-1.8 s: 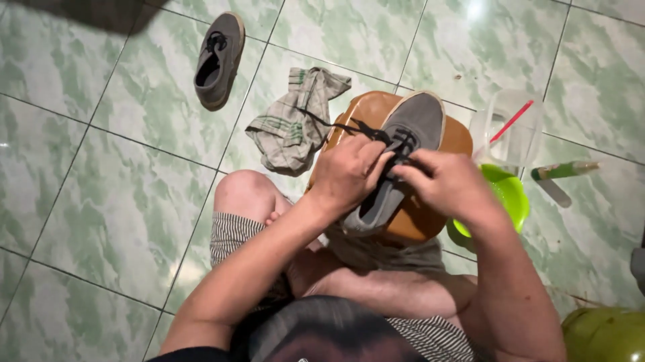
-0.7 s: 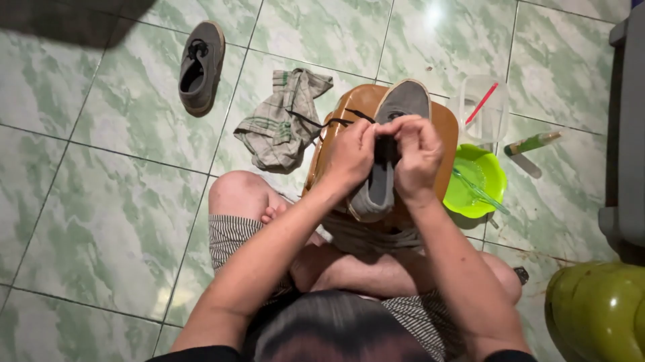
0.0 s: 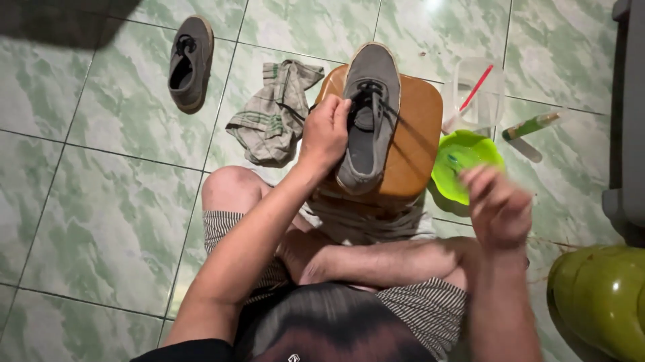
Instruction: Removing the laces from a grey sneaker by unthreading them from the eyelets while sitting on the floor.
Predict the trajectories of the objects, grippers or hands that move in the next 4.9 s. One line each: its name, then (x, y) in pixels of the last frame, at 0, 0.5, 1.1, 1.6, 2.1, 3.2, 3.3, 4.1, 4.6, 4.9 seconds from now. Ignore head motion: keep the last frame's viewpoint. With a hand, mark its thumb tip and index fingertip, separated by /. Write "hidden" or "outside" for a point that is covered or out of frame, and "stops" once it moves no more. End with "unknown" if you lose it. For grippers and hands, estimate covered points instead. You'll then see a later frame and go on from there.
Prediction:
black shoelace: (371, 97) (375, 96) (383, 108) (363, 80) (364, 91) (362, 90) (345, 74) (373, 92) (383, 82) (378, 91)
left hand: (347, 102)/(339, 120) (362, 97)/(360, 96) (373, 94)/(373, 96) (330, 12)/(345, 36) (337, 101)/(324, 108) (336, 61)/(338, 66) (362, 107)/(351, 98) (360, 105)/(350, 95) (355, 85)/(359, 83) (370, 100)/(365, 98)
right hand: (513, 201)/(483, 213) (397, 107)/(398, 105) (393, 120)/(398, 89) (389, 119)/(392, 91) (383, 117)/(388, 92) (373, 94)/(370, 89) (372, 95)/(373, 91) (402, 109)/(399, 111) (427, 73)/(420, 77) (372, 114)/(399, 104)

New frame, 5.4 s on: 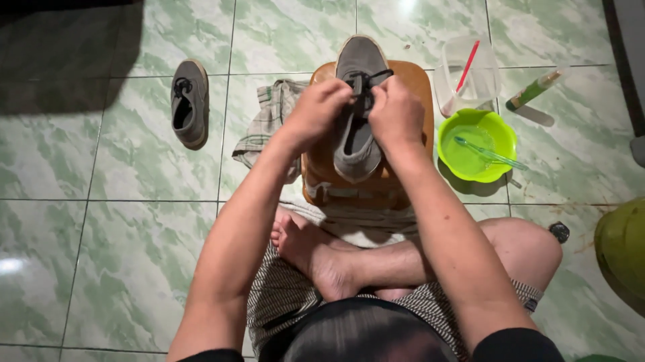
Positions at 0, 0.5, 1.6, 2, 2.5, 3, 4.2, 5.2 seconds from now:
grey canvas sneaker: (360, 109) (366, 97) (360, 105) (356, 99) (353, 105) (349, 108) (351, 106) (341, 108)
black shoelace: (363, 83) (346, 70) (362, 78) (364, 82) (363, 88) (351, 86) (354, 72) (332, 72)
left hand: (349, 94)/(351, 99) (181, 33)/(194, 38) (339, 94)/(343, 82) (326, 80)/(330, 74) (324, 75)/(328, 69) (327, 96)/(333, 89) (323, 108)/(330, 102) (301, 18)/(298, 23)
right hand: (376, 89)/(382, 94) (389, 84)/(393, 92) (393, 72)/(382, 59) (411, 100)/(393, 105) (395, 97)/(395, 95) (363, 78)/(362, 76) (369, 23)/(374, 26) (348, 76)/(339, 56)

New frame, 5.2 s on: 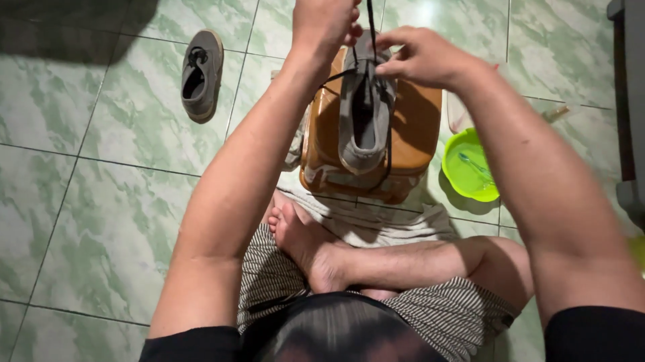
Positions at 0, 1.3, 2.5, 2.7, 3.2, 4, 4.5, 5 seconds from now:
grey canvas sneaker: (366, 101) (388, 80) (373, 94) (373, 93) (372, 94) (362, 93) stops
black shoelace: (369, 62) (375, 65) (393, 66) (393, 67) (403, 75) (356, 54) (353, 58) (379, 69)
left hand: (349, 1)/(345, 6) (385, 103)/(388, 102) (365, 68)/(366, 47) (369, 58)/(362, 52) (364, 68)/(361, 44) (343, 44)/(336, 50) (295, 36)/(285, 32) (339, 59)/(337, 73)
right hand: (380, 70)/(374, 48) (423, 28)/(399, 19) (391, 69)/(395, 74) (395, 82)/(393, 85) (452, 106)/(448, 110) (359, 96)/(388, 61) (384, 67)/(387, 63) (392, 68)/(401, 83)

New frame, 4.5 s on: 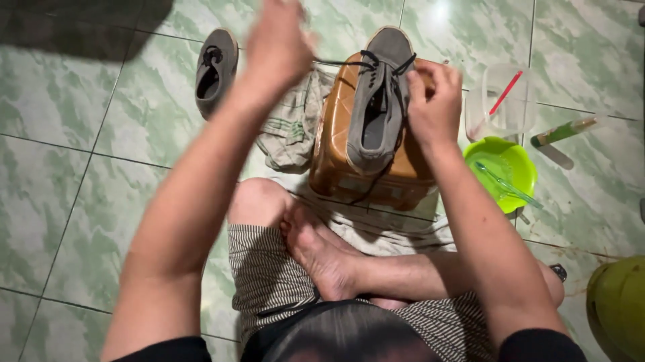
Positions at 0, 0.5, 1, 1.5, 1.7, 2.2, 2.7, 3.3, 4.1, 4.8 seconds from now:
grey canvas sneaker: (381, 101) (380, 98) (394, 102) (386, 100) (379, 102) (386, 105) (375, 105) (381, 109) (376, 94) (382, 98)
black shoelace: (373, 64) (398, 75) (404, 70) (396, 62) (394, 75) (410, 82) (380, 67) (393, 140) (391, 74) (386, 75)
left hand: (314, 41)/(303, 36) (358, 65)/(355, 78) (380, 86)/(376, 95) (377, 66)/(381, 76) (374, 65)/(377, 70) (384, 72)/(387, 68) (373, 64)/(372, 77) (373, 67)/(368, 80) (363, 59)/(353, 57) (369, 83)/(373, 89)
right hand: (405, 74)/(407, 70) (412, 75)/(421, 90) (427, 76)/(427, 59) (404, 72)/(410, 71) (403, 78)/(403, 88) (425, 71)/(425, 84) (381, 71)/(386, 69) (382, 80)/(399, 87) (439, 53)/(438, 32) (402, 72)/(408, 78)

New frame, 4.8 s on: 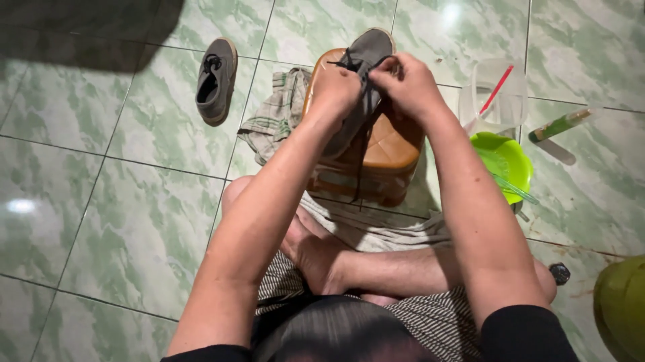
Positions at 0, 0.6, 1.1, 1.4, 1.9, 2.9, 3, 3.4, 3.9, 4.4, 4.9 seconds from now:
grey canvas sneaker: (359, 93) (363, 91) (361, 81) (357, 78) (336, 81) (347, 117) (348, 119) (352, 114) (346, 136) (309, 154) (327, 169)
black shoelace: (363, 70) (363, 70) (378, 68) (390, 60) (356, 108) (344, 88) (342, 85) (353, 87) (375, 87) (340, 121) (366, 108)
left hand: (346, 78)/(349, 84) (358, 76)/(361, 82) (373, 70)/(372, 77) (390, 85)/(385, 96) (341, 58)/(341, 73) (341, 110)/(354, 107) (338, 112)/(350, 107) (348, 124)/(365, 120) (334, 149)/(359, 140) (302, 160)/(319, 150) (290, 154)/(298, 144)
right hand: (376, 66)/(384, 72) (374, 77)/(382, 73) (390, 68)/(406, 85) (403, 61)/(413, 74) (396, 73)/(397, 84) unknown

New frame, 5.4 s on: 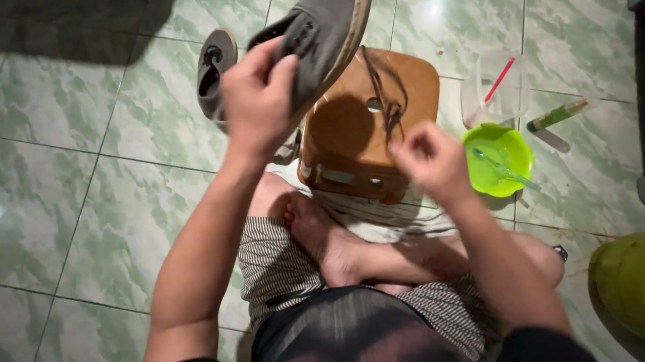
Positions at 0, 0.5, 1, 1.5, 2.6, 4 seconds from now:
grey canvas sneaker: (302, 55) (383, 88) (394, 98) (394, 98) (394, 98) (404, 78)
black shoelace: (389, 106) (432, 291) (439, 211) (425, 189) (428, 185) hidden
brown plastic stool: (369, 121) (369, 121) (369, 121) (376, 118) (390, 113) (390, 113)
left hand: (290, 58)/(297, 37) (376, 69)/(373, 77) (345, 68)/(329, 38) (341, 110)/(313, 83) (296, 173)/(298, 175) (391, 86)/(397, 73)
right hand: (393, 146)/(408, 153) outside (421, 211)/(428, 194) (412, 154)/(429, 131) (494, 194)/(502, 181) (384, 145)/(392, 146)

